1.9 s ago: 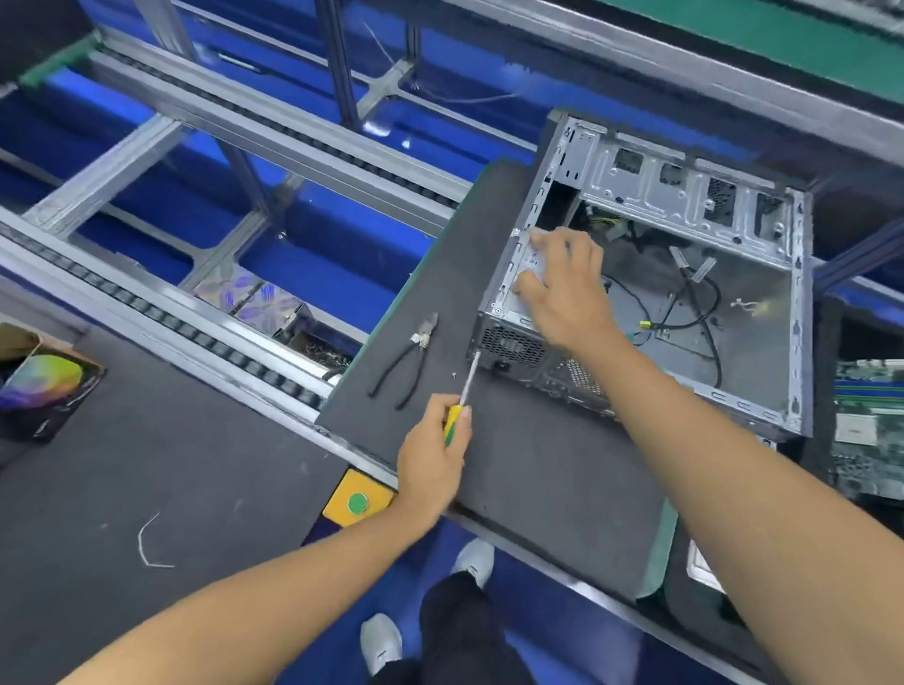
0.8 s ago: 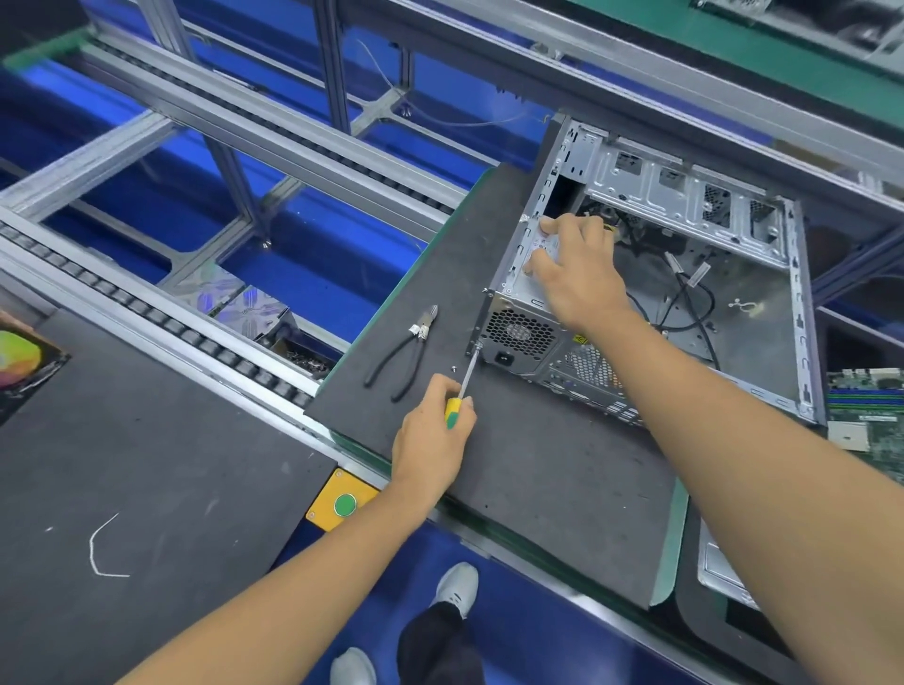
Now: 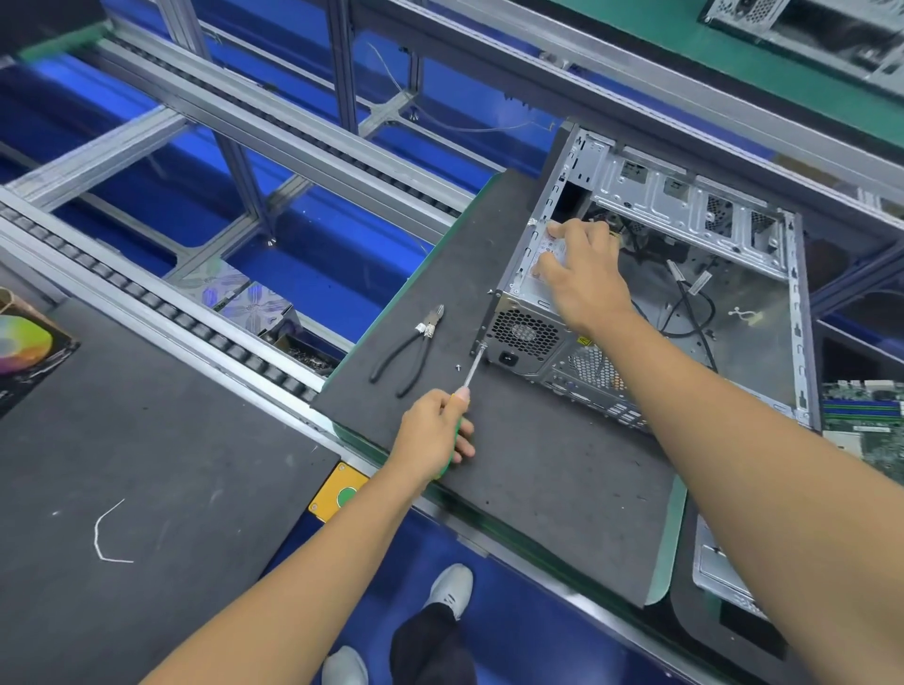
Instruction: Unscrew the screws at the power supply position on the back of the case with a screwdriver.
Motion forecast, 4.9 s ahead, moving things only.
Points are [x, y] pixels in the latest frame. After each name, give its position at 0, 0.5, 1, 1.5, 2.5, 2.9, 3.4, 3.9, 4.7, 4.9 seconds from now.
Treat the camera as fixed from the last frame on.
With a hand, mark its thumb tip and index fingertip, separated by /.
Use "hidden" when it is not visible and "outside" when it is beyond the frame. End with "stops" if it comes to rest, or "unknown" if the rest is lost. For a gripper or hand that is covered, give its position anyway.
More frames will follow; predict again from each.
left hand: [464, 388]/[460, 415] [469, 392]/[454, 410] [475, 400]/[443, 402] [484, 400]/[448, 396] [473, 404]/[440, 393] [486, 400]/[448, 397] [485, 404]/[449, 392] [480, 405]/[449, 400] [486, 409]/[450, 390] [458, 388]/[463, 399]

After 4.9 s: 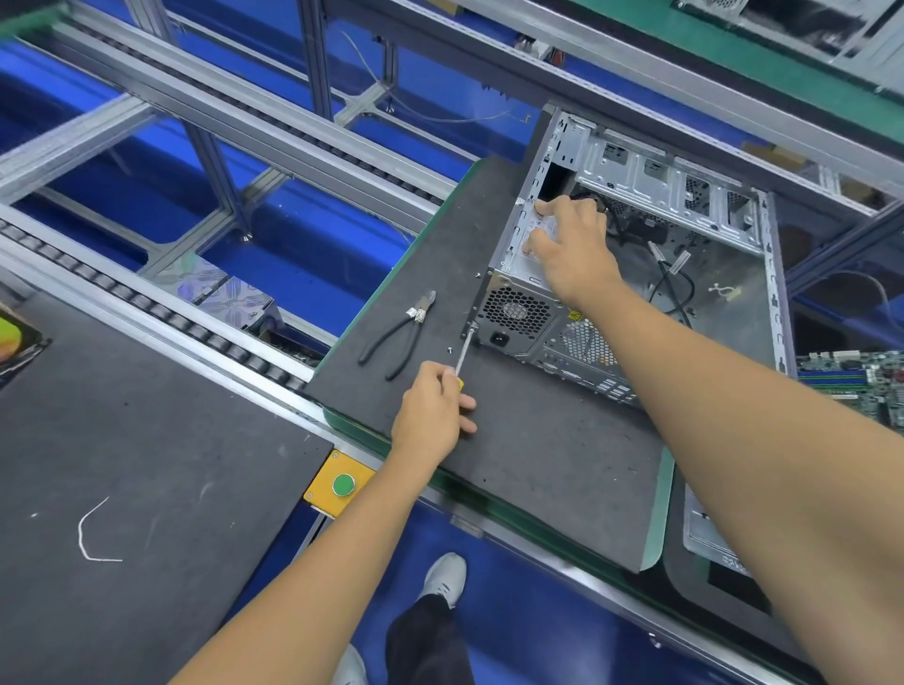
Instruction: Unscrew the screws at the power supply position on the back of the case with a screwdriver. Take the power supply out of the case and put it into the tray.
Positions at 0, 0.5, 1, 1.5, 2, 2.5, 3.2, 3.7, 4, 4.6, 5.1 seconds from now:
green and yellow screwdriver: [456, 381] [475, 404] [465, 391] stops
small silver screw: [472, 328] [520, 374] hidden hidden hidden hidden hidden hidden hidden hidden hidden
left hand: [452, 369]/[457, 380] [483, 403]/[474, 390] [557, 409]/[544, 385] [562, 382]/[555, 370] [448, 357]/[452, 344] [443, 271]/[444, 271] [478, 269]/[477, 269] [443, 250]/[443, 247] [430, 297]/[435, 296] [554, 406]/[572, 414] [776, 513]/[773, 532]
right hand: [536, 235]/[539, 210] [536, 234]/[539, 210] [537, 233]/[539, 209] [538, 233]/[538, 210] [539, 233]/[539, 209] [537, 238]/[539, 212] [536, 239]/[539, 208] [603, 243]/[620, 218] [542, 429]/[584, 412] [607, 444]/[609, 430] [818, 517]/[811, 490]

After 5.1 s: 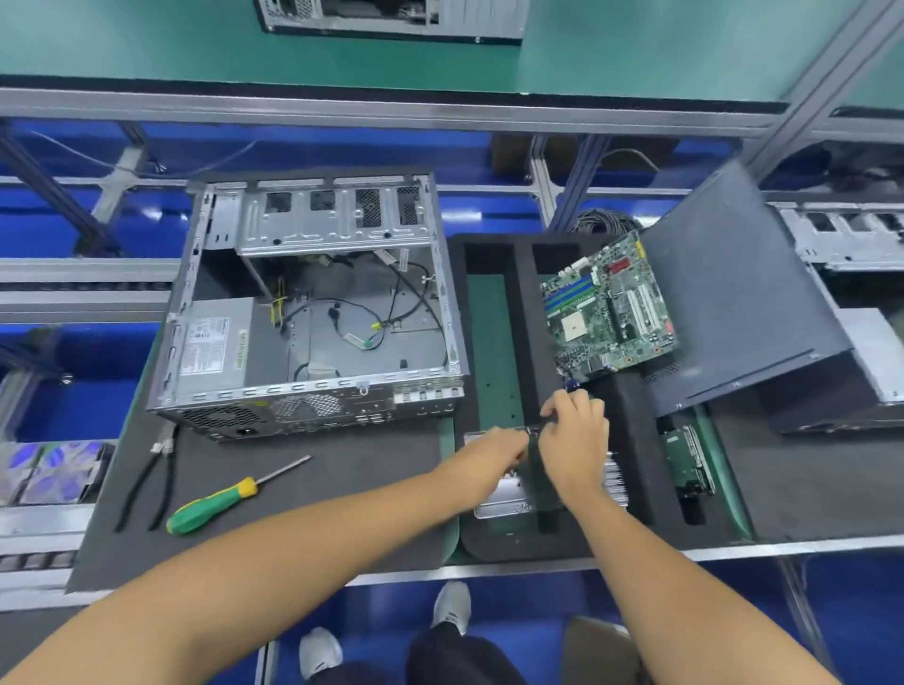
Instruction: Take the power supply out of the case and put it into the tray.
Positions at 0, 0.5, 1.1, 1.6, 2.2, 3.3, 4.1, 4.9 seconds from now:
left hand: [524, 457]/[524, 476] [481, 461]/[533, 455] [268, 307]/[267, 291] [257, 338]/[240, 318] [257, 340]/[242, 319] [258, 345]/[241, 313] [256, 346]/[241, 316] [274, 306]/[257, 287]
right hand: [564, 437]/[549, 420] [523, 319]/[503, 301] [358, 306]/[345, 306] [304, 321]/[305, 297] [305, 315]/[299, 294] [277, 334]/[235, 324] [291, 339]/[252, 334] [313, 212]/[306, 172]

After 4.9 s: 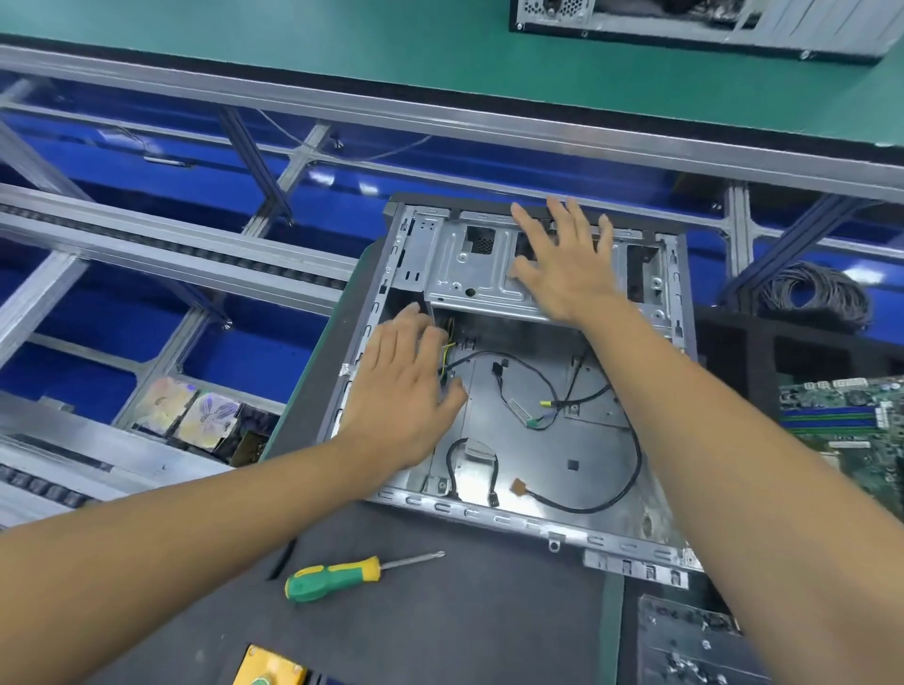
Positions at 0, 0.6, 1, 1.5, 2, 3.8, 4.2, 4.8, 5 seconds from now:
gray power supply with cables: [395, 403] [403, 438] [409, 407] [425, 391] [443, 399] hidden hidden [375, 327] [404, 344]
left hand: [454, 377]/[439, 347] [467, 331]/[473, 271] [456, 333]/[412, 304] [548, 343]/[524, 305] [503, 384]/[476, 306] unknown

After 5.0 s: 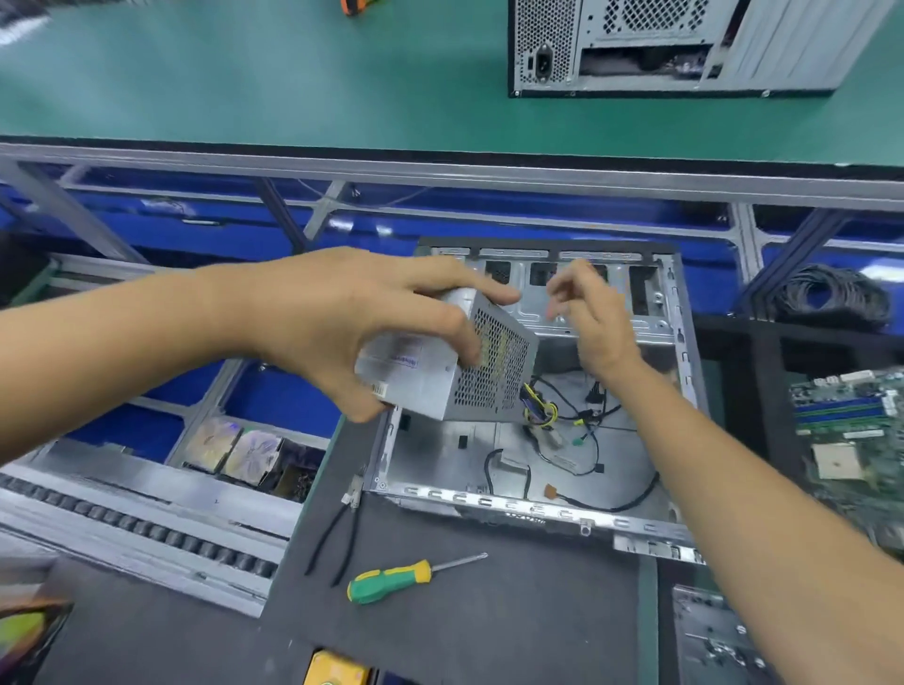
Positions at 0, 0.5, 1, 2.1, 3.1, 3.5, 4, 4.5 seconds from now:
gray power supply with cables: [449, 360] [436, 266] [442, 261] [507, 327] [481, 329] [464, 324] [459, 326] [706, 335]
left hand: [364, 410]/[465, 361] [420, 267]/[452, 135] [374, 197]/[396, 219] [443, 279]/[455, 300] [419, 309]/[449, 312] [406, 304]/[428, 304] [403, 310]/[439, 310] [654, 315]/[614, 268]
right hand: [562, 307]/[546, 296] [616, 341]/[566, 381] [628, 304]/[594, 280] [576, 289]/[590, 278] [697, 333]/[653, 382] [739, 357]/[653, 340] [715, 297]/[666, 249] outside

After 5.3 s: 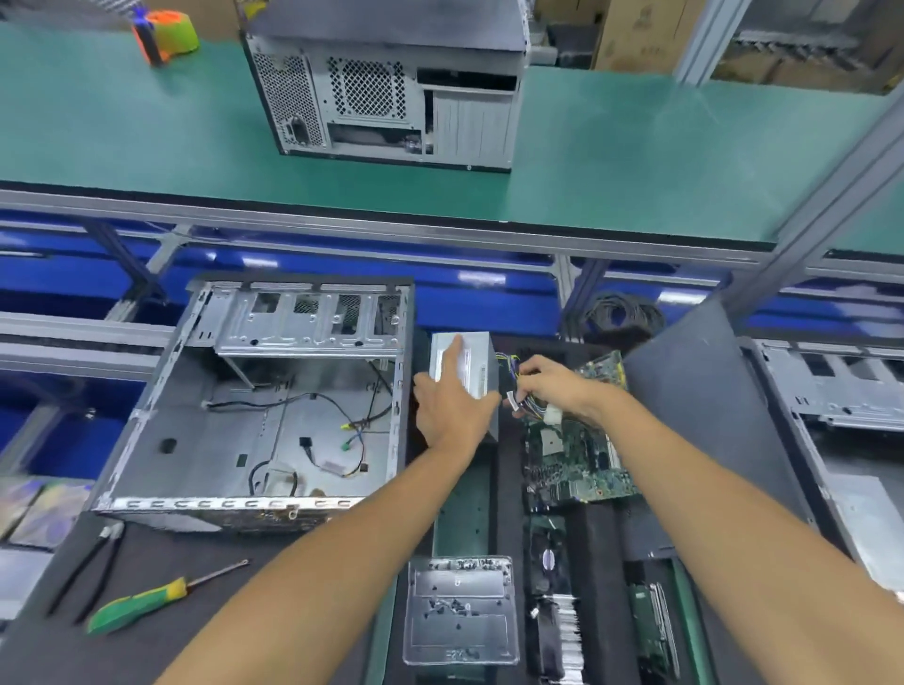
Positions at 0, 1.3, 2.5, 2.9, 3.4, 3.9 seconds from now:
gray power supply with cables: [463, 374] [467, 411] [470, 378] [476, 404] stops
left hand: [495, 393]/[458, 339] [495, 443]/[462, 389] [494, 414]/[467, 364] [509, 443]/[469, 378] [504, 425]/[461, 373] [506, 422]/[467, 373]
right hand: [515, 396]/[514, 385] [508, 369]/[507, 366] [479, 320]/[479, 317] [491, 331]/[491, 332] [489, 347]/[488, 347] [502, 362]/[502, 349]

